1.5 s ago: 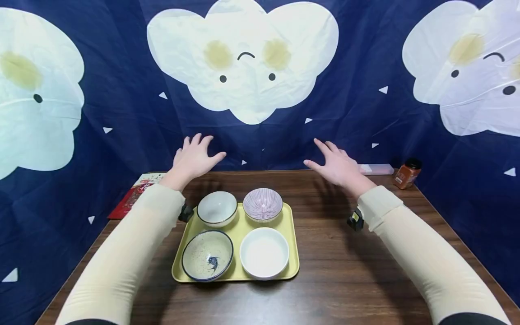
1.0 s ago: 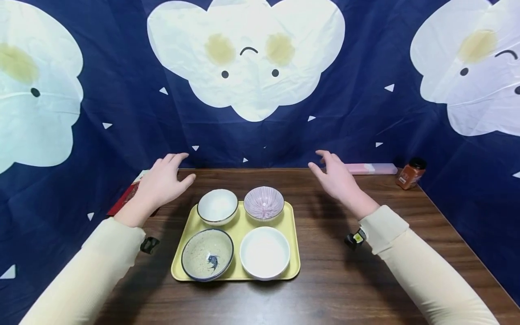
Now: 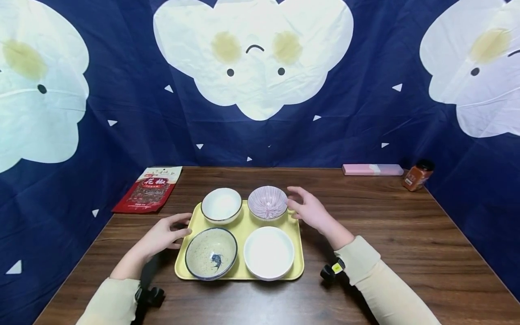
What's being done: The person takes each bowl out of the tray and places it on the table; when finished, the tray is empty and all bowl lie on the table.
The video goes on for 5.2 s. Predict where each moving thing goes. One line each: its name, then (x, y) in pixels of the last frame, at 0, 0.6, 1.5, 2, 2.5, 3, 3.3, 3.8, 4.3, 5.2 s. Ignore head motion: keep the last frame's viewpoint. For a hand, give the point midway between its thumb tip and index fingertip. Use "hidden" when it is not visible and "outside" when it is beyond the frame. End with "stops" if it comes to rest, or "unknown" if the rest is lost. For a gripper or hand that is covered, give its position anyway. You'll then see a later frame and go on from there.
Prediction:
pink striped bowl: (267, 203) (268, 203) (272, 200) (294, 196) (320, 199) (328, 204) stops
right hand: (280, 195) (274, 199) (280, 198) (304, 195) (329, 199) (338, 204) (340, 205) (341, 207) (342, 207) (320, 170)

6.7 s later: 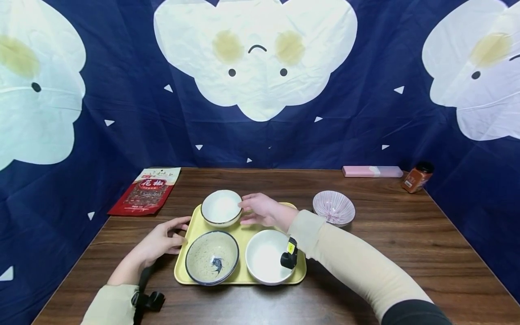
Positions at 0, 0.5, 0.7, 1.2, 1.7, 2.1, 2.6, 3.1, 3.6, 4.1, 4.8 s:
white bowl with dark rim: (222, 208) (222, 208) (222, 208) (222, 207) (233, 196) (253, 188) (290, 181) (327, 176) (359, 184) (384, 195) (391, 208)
right hand: (232, 203) (230, 205) (230, 205) (232, 203) (244, 192) (264, 187) (301, 182) (338, 179) (372, 189) (396, 202) (402, 217)

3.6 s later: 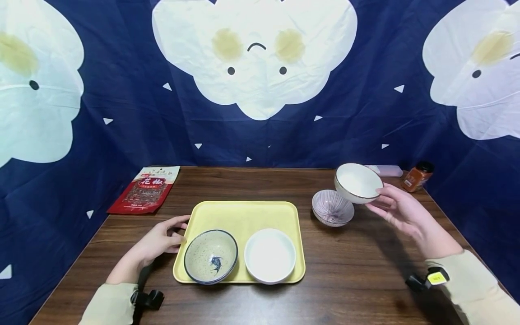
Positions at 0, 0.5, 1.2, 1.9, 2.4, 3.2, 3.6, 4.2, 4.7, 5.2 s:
white bowl with dark rim: (358, 183) (383, 194) (390, 207) stops
right hand: (371, 189) (396, 201) (401, 216) (401, 220) (411, 214) (337, 223) (296, 233) (280, 243) (281, 246) (283, 246)

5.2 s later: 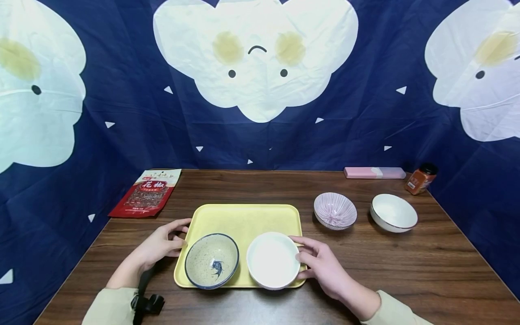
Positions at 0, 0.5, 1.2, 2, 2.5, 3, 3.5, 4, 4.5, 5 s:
plain white bowl: (273, 261) (283, 262) (320, 262) (347, 265) stops
right hand: (285, 250) (294, 251) (329, 252) (359, 258) (359, 259) (359, 258) (362, 239) (334, 214) (278, 211) (236, 223)

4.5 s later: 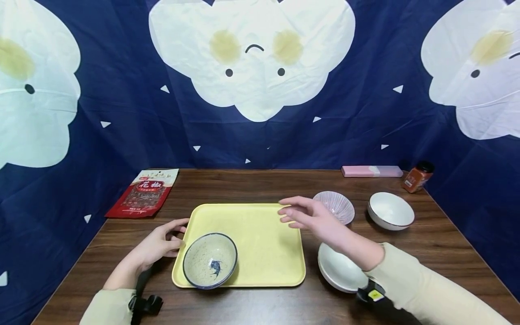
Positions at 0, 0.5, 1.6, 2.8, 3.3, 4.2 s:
beige bowl with blue fish motif: (210, 261) (210, 261) (210, 261) (219, 248) (254, 236) (349, 230)
right hand: (276, 210) (234, 223) (215, 245) (229, 231) (265, 222) (362, 224)

